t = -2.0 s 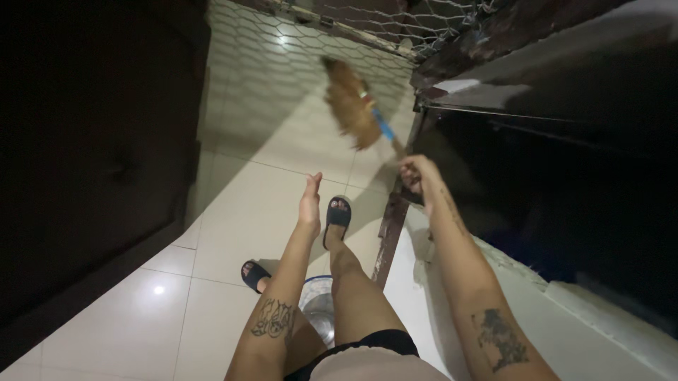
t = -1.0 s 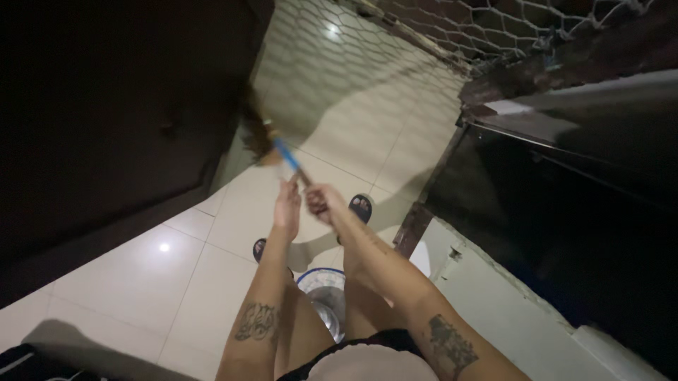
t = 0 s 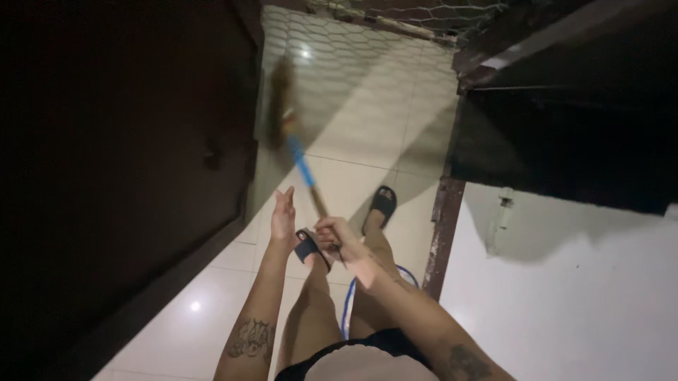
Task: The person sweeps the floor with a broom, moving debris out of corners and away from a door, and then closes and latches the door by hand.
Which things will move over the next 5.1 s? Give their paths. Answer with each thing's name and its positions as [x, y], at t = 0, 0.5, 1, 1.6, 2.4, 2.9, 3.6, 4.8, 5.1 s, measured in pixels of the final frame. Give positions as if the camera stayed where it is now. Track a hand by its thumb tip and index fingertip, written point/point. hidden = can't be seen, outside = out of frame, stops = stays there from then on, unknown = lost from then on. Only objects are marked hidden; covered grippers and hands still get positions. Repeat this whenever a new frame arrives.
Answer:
straw broom with blue and wooden handle: [291, 135] [384, 107] [488, 45] [474, 141] [546, 125] [538, 127] [510, 133] [426, 210] [435, 97]
left hand: [280, 193]/[294, 187] [340, 144]/[349, 147] [402, 81]/[406, 96] [422, 106]/[446, 116] [490, 71]/[482, 87] [480, 66]/[472, 86] [450, 61]/[445, 82] [445, 45]/[433, 70] outside/[415, 22]
right hand: [321, 227]/[330, 228] [407, 161]/[415, 163] [468, 108]/[476, 117] [416, 182]/[414, 190] [490, 142]/[487, 144] [505, 194]/[505, 192] [463, 192]/[463, 193] [390, 197]/[388, 194] [397, 65]/[393, 59]

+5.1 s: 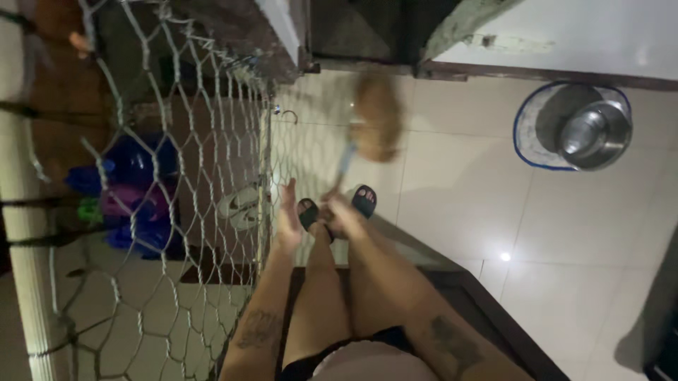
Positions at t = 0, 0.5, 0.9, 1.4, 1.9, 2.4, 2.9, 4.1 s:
straw broom with blue and wooden handle: [356, 138] [363, 147] [506, 155] [286, 136] [394, 161] [367, 144] [315, 127] [252, 132]
left hand: [281, 190]/[293, 180] [308, 181]/[323, 165] [326, 174]/[339, 165] [279, 188]/[292, 179] [302, 171]/[317, 162] [253, 161]/[260, 156] [237, 158]/[233, 151] [257, 189]/[245, 169]
right hand: [331, 184]/[327, 190] [451, 218]/[439, 220] [486, 203]/[494, 208] [316, 199]/[310, 203] [429, 243]/[439, 247] [351, 177]/[360, 181] [302, 189]/[310, 192] [297, 189]/[305, 193]

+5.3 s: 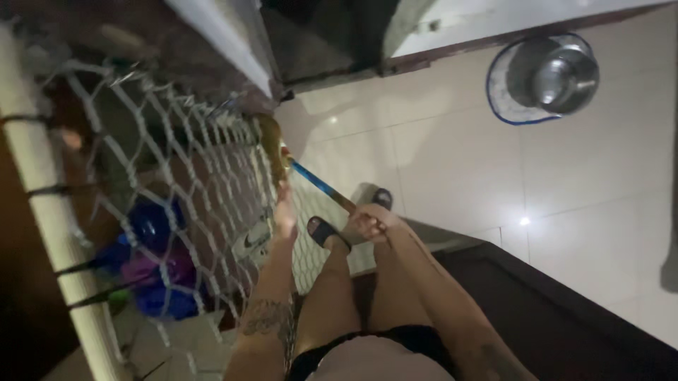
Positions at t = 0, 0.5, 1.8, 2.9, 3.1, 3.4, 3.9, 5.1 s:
straw broom with blue and wooden handle: [290, 161] [347, 154] [506, 152] [516, 168] [509, 208] [468, 228] [339, 226] [649, 244]
left hand: [282, 186]/[283, 183] [354, 150]/[348, 150] [503, 77]/[485, 90] [521, 141]/[503, 146] [528, 174]/[504, 176] [522, 209]/[493, 203] [467, 222]/[444, 212] [595, 202]/[565, 197]
right hand: [351, 216]/[357, 221] [390, 191]/[399, 194] [474, 199]/[476, 203] [476, 184]/[473, 189] [467, 206]/[463, 210] [430, 207]/[425, 207] [336, 191]/[337, 188] [633, 203]/[624, 199]

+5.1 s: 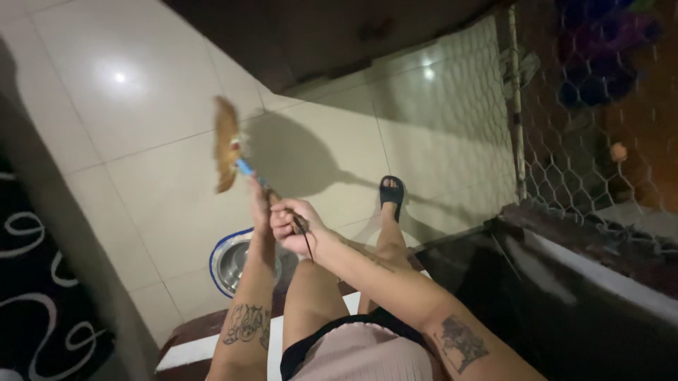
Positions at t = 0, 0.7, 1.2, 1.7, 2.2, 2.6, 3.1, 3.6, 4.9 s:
straw broom with blue and wooden handle: [237, 159] [524, 96] [480, 105] [507, 127] [300, 137] [140, 237] [238, 221] [408, 145] [112, 316]
left hand: [255, 179]/[272, 174] [435, 130]/[434, 129] [438, 137]/[439, 138] [405, 146]/[410, 143] [309, 189]/[320, 174] [211, 270]/[219, 253] [242, 264]/[261, 244] [367, 181]/[382, 174] [199, 327]/[205, 298]
right hand: [278, 206]/[291, 209] [486, 149]/[489, 151] [492, 160]/[498, 166] [462, 165]/[464, 166] [355, 200]/[358, 203] [236, 259]/[235, 264] [303, 223]/[309, 221] [464, 180]/[472, 182] [200, 323]/[206, 316]

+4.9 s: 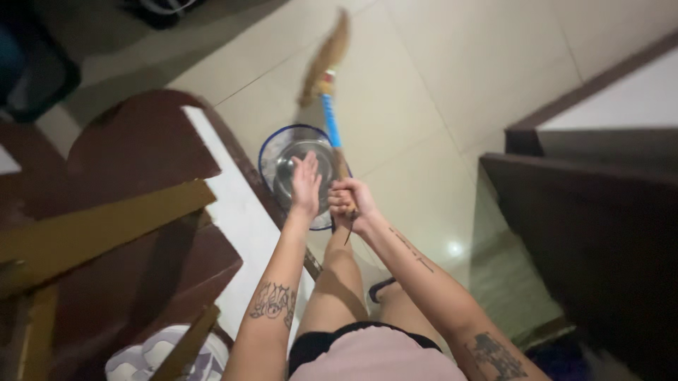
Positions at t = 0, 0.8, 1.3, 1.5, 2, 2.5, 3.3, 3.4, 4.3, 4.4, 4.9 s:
straw broom with blue and wooden handle: [326, 93] [353, 117] [475, 238] [495, 297] outside [461, 155] [234, 103] [239, 77] outside outside [482, 127]
left hand: [293, 163]/[310, 154] [317, 172]/[325, 168] [453, 248]/[448, 245] [492, 300]/[482, 297] [486, 279]/[473, 274] [393, 187]/[396, 186] [242, 159]/[261, 153] [250, 148]/[266, 142] [392, 52]/[396, 58] [399, 61]/[403, 67] [415, 153]/[416, 151]
right hand: [337, 184]/[349, 189] [379, 162]/[386, 168] [461, 291]/[461, 299] [477, 349]/[476, 354] [480, 332]/[480, 334] [435, 222]/[439, 233] [276, 148]/[278, 148] [285, 121]/[288, 121] [474, 29]/[477, 34] [481, 51]/[483, 55] [465, 182]/[464, 190]

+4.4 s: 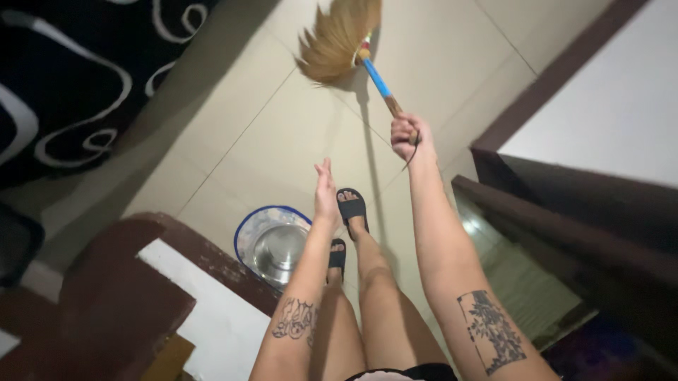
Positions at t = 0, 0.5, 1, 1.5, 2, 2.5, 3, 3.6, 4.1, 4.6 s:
straw broom with blue and wooden handle: [363, 56] [430, 182] [473, 271] [537, 375] [561, 375] [371, 233] [138, 261] [215, 121] outside [492, 117]
left hand: [316, 167]/[326, 158] [366, 240]/[370, 226] [457, 306]/[451, 289] [523, 380]/[510, 368] [493, 341]/[485, 325] [347, 261]/[351, 243] [213, 299]/[214, 280] [234, 189]/[245, 174] [311, 81]/[327, 81] [402, 114]/[405, 124]
right hand: [401, 116]/[405, 119] [429, 239]/[430, 247] [460, 319]/[460, 321] outside [496, 372]/[497, 379] [365, 289]/[372, 299] [233, 312]/[240, 310] [266, 128]/[269, 125] [400, 39]/[409, 41] [468, 171]/[470, 174]

